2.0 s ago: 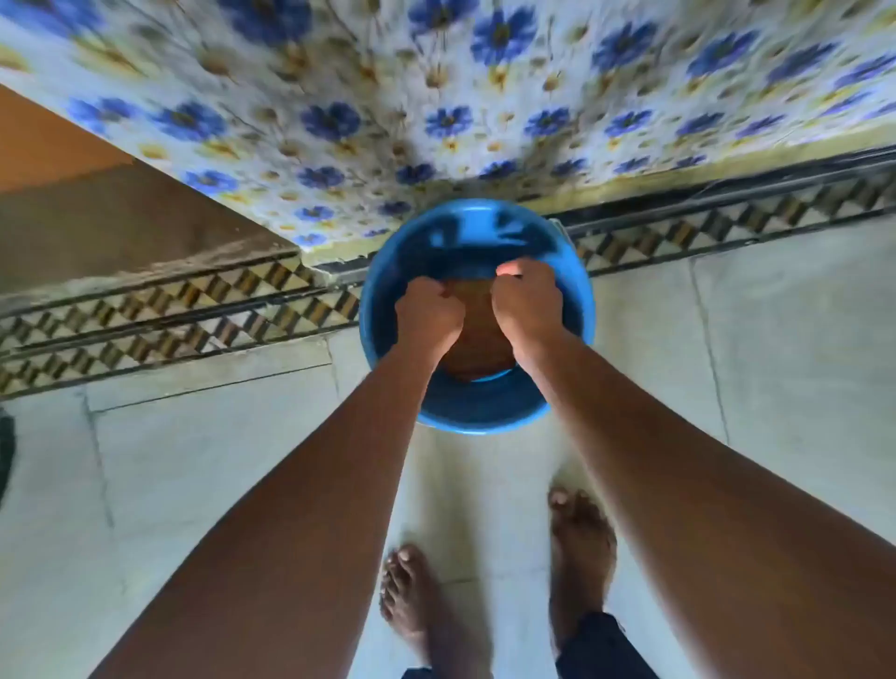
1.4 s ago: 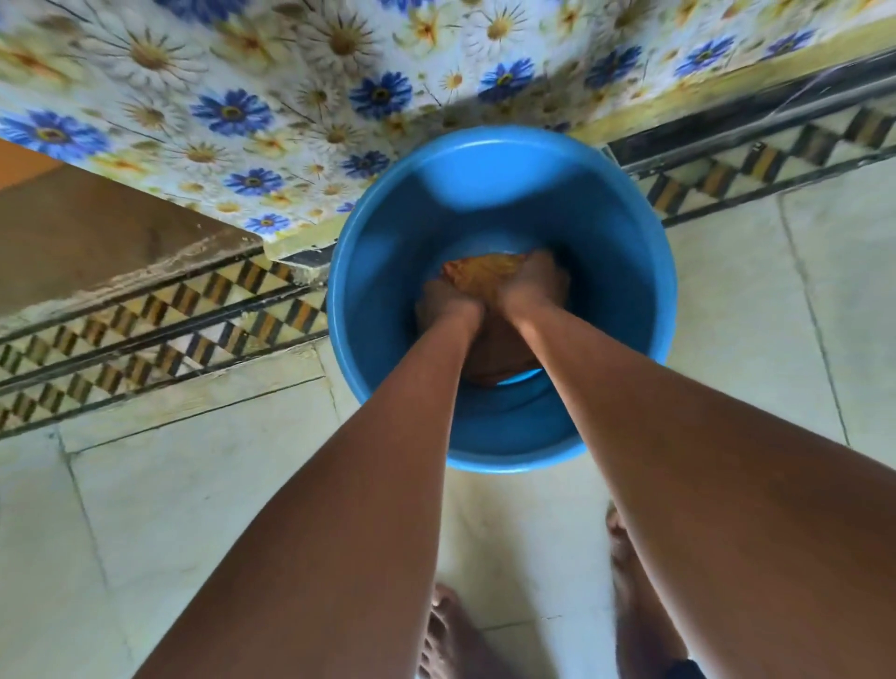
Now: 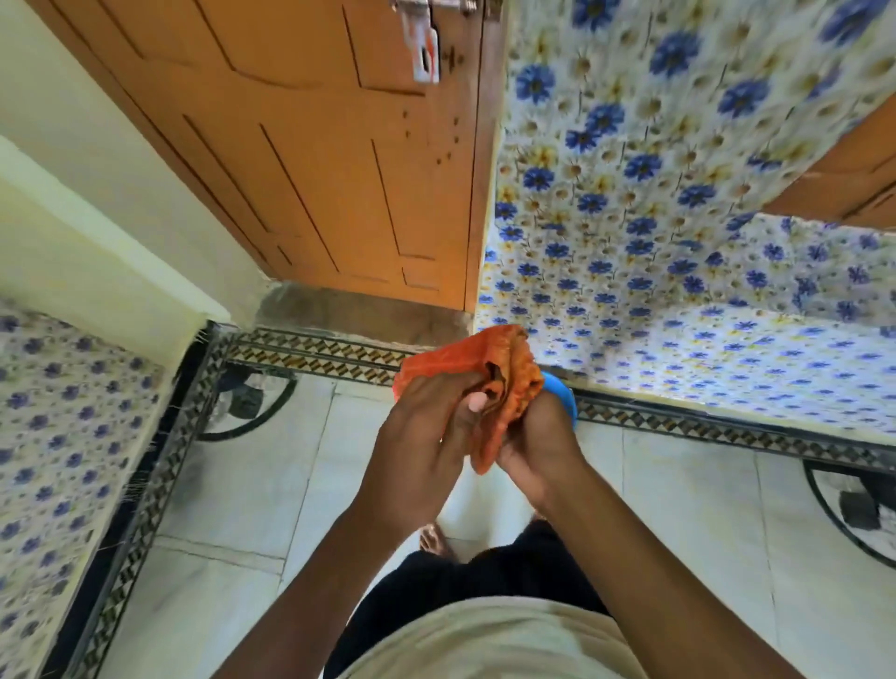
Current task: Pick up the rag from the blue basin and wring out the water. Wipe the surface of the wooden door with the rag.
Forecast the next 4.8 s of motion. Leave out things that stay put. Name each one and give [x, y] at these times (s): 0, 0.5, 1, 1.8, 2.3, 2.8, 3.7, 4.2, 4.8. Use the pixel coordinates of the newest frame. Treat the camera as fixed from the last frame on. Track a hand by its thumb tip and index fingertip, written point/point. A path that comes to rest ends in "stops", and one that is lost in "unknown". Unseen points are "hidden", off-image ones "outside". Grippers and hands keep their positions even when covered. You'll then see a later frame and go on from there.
orange rag: [483, 375] [439, 306] [399, 154] outside outside outside outside outside outside
left hand: [472, 392]/[486, 378] [389, 295]/[409, 286] [412, 164]/[424, 140] outside outside outside outside outside outside
right hand: [497, 378]/[485, 379] [461, 282]/[415, 288] [436, 146]/[408, 162] outside outside outside outside outside outside

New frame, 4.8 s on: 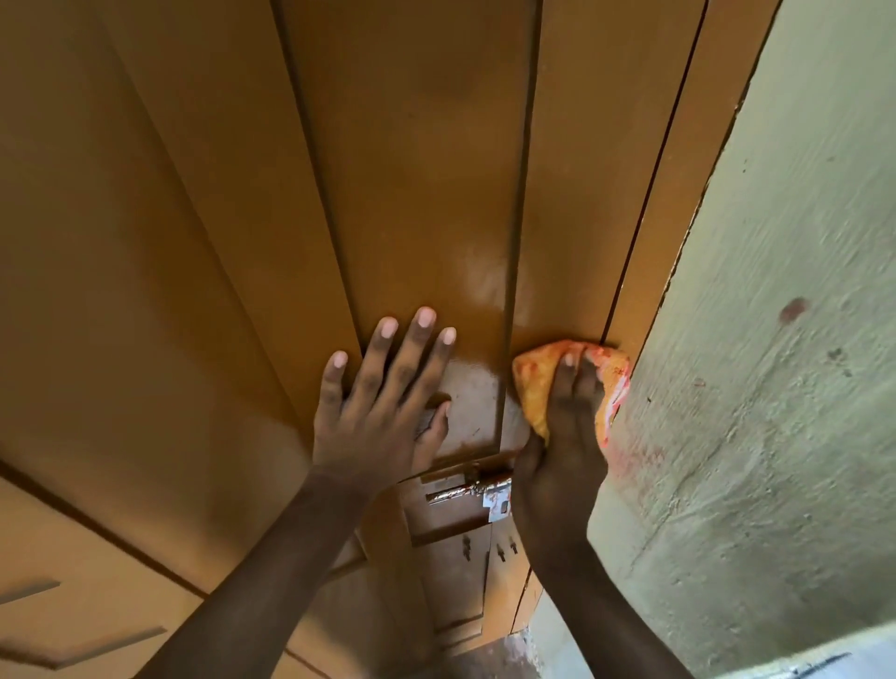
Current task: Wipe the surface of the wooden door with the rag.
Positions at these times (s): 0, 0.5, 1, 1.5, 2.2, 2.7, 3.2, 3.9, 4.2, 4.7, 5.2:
orange rag: [568, 385] [566, 398] [567, 416] [566, 419] [562, 454] [540, 456] [551, 465] [555, 443] [564, 430] [564, 436] [557, 429]
right hand: [534, 418]/[568, 363] [548, 440]/[555, 383] [550, 443]/[577, 400] [534, 456]/[571, 405] [572, 440]/[572, 418] [559, 444]/[555, 428] [571, 454]/[562, 439] [564, 436]/[559, 421] [568, 418]/[567, 395] [571, 423]/[569, 405] [570, 425]/[566, 403]

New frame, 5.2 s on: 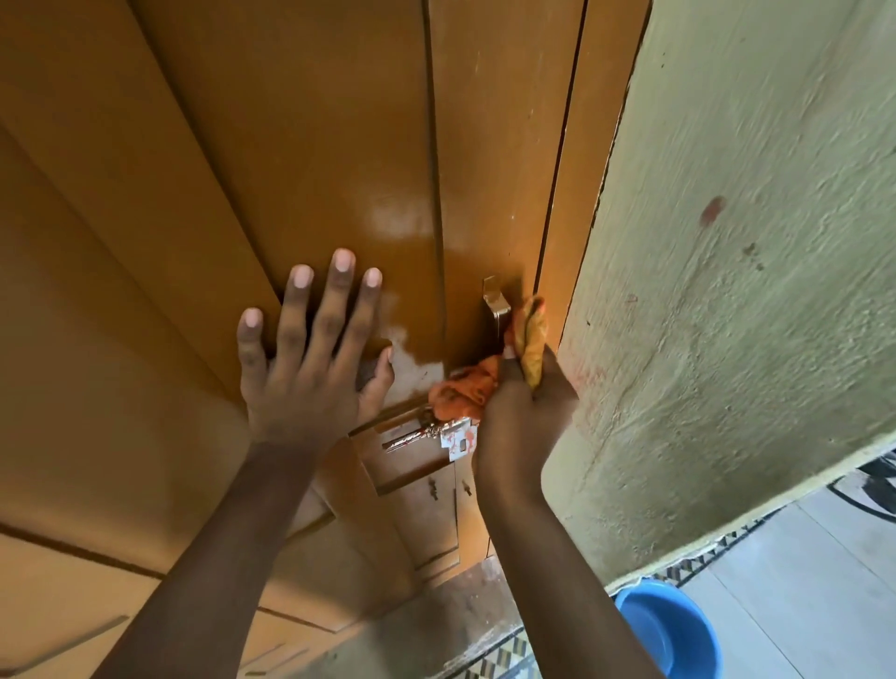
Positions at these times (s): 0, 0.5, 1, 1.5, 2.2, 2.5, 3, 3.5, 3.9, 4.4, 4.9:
orange rag: [501, 361] [498, 332] [499, 358] [518, 432] [389, 441] [399, 447] [404, 465] [395, 463] [361, 516] [418, 432] [400, 450]
left hand: [380, 344]/[355, 275] [380, 345]/[355, 276] [381, 345]/[356, 276] [372, 357]/[361, 286] [340, 407]/[344, 351] stops
right hand: [513, 356]/[507, 334] [516, 337]/[528, 292] [512, 359]/[525, 318] [531, 416]/[533, 395] [371, 470]/[375, 432] [384, 489]/[379, 443] [400, 511]/[386, 467] [408, 512]/[393, 458] [387, 550]/[366, 491] [399, 477]/[403, 429] [384, 519]/[369, 472]

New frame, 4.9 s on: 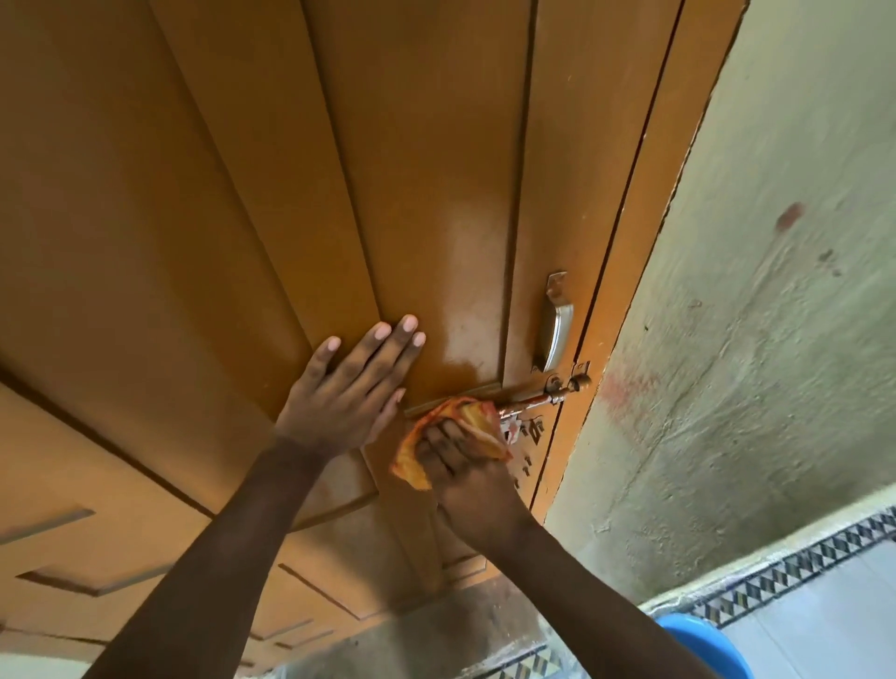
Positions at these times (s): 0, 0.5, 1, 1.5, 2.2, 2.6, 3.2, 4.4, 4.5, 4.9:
orange rag: [451, 434] [500, 471] [444, 452] [464, 412] [412, 454] [464, 422] [450, 420] [472, 466] [485, 440] [424, 471]
right hand: [431, 496]/[421, 450] [506, 465]/[502, 452] [449, 443]/[459, 421] [438, 427]/[443, 402] [414, 493]/[398, 446] [449, 457]/[447, 413] [431, 452]/[443, 413] [477, 465]/[478, 443] [487, 461]/[476, 428] [439, 471]/[427, 445]

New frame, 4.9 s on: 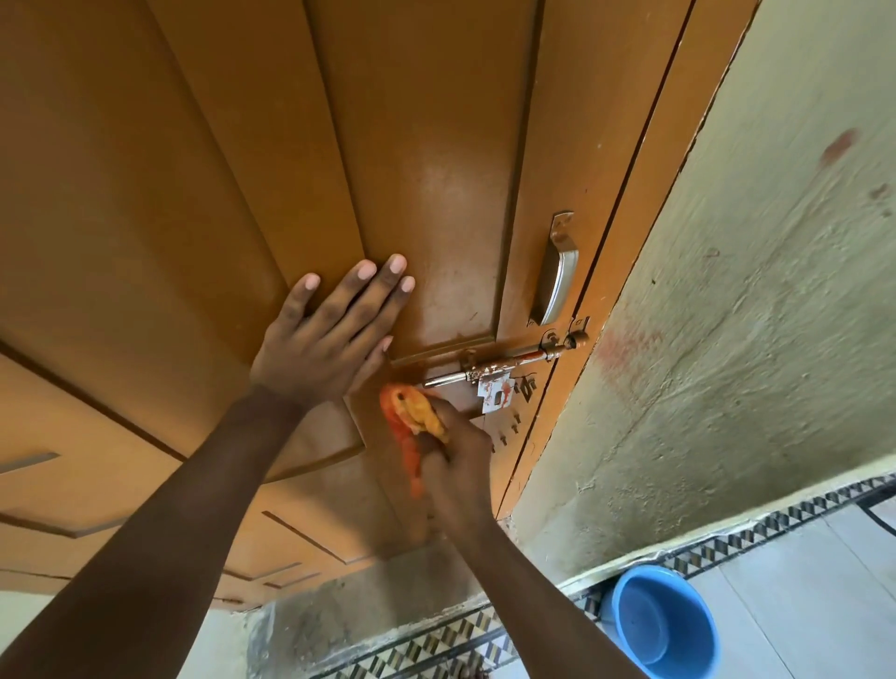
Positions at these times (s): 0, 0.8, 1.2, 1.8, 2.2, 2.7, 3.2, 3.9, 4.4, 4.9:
orange rag: [410, 424] [527, 418] [513, 371] [524, 372] [530, 382] [547, 357] [501, 377] [492, 399] [489, 408] [470, 449]
left hand: [380, 327]/[396, 272] [433, 394]/[447, 369] [436, 390]/[443, 383] [445, 386]/[448, 375] [440, 387]/[449, 373] [442, 385]/[448, 371] [446, 398]/[449, 382] [444, 395]/[448, 371] [443, 394]/[448, 382] [441, 408]/[449, 384]
right hand: [426, 424]/[414, 398] [530, 434]/[530, 406] [506, 412]/[493, 368] [501, 412]/[499, 356] [507, 420]/[499, 364] [520, 381]/[551, 343] [481, 404]/[492, 358] [494, 395]/[480, 390] [508, 400]/[496, 405] [499, 438]/[488, 444]

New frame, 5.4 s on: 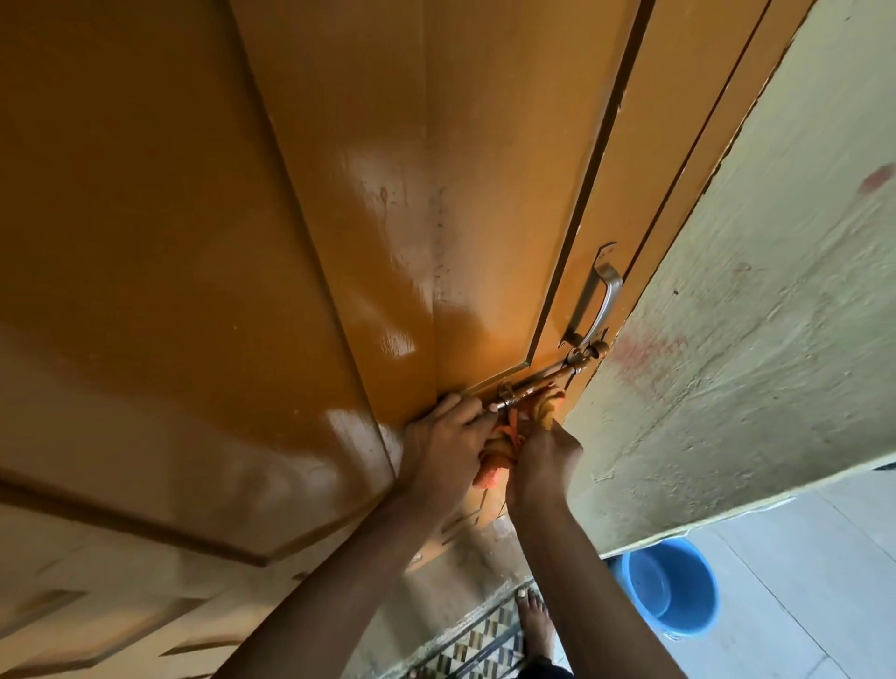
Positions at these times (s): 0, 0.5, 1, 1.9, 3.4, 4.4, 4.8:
orange rag: [515, 433] [517, 439] [521, 434] [519, 427] [575, 386] [568, 376] [587, 378]
left hand: [493, 434]/[494, 418] [493, 425]/[496, 419] [486, 420]/[496, 417] [491, 427]/[493, 416] [471, 445]/[492, 415] [468, 441]/[492, 417] [474, 445]/[493, 414]
right hand: [517, 428]/[504, 429] [534, 426]/[515, 419] [537, 435]/[516, 425] [529, 439]/[515, 423] [569, 394]/[569, 373] [538, 410]/[553, 365] [599, 384]/[597, 356]

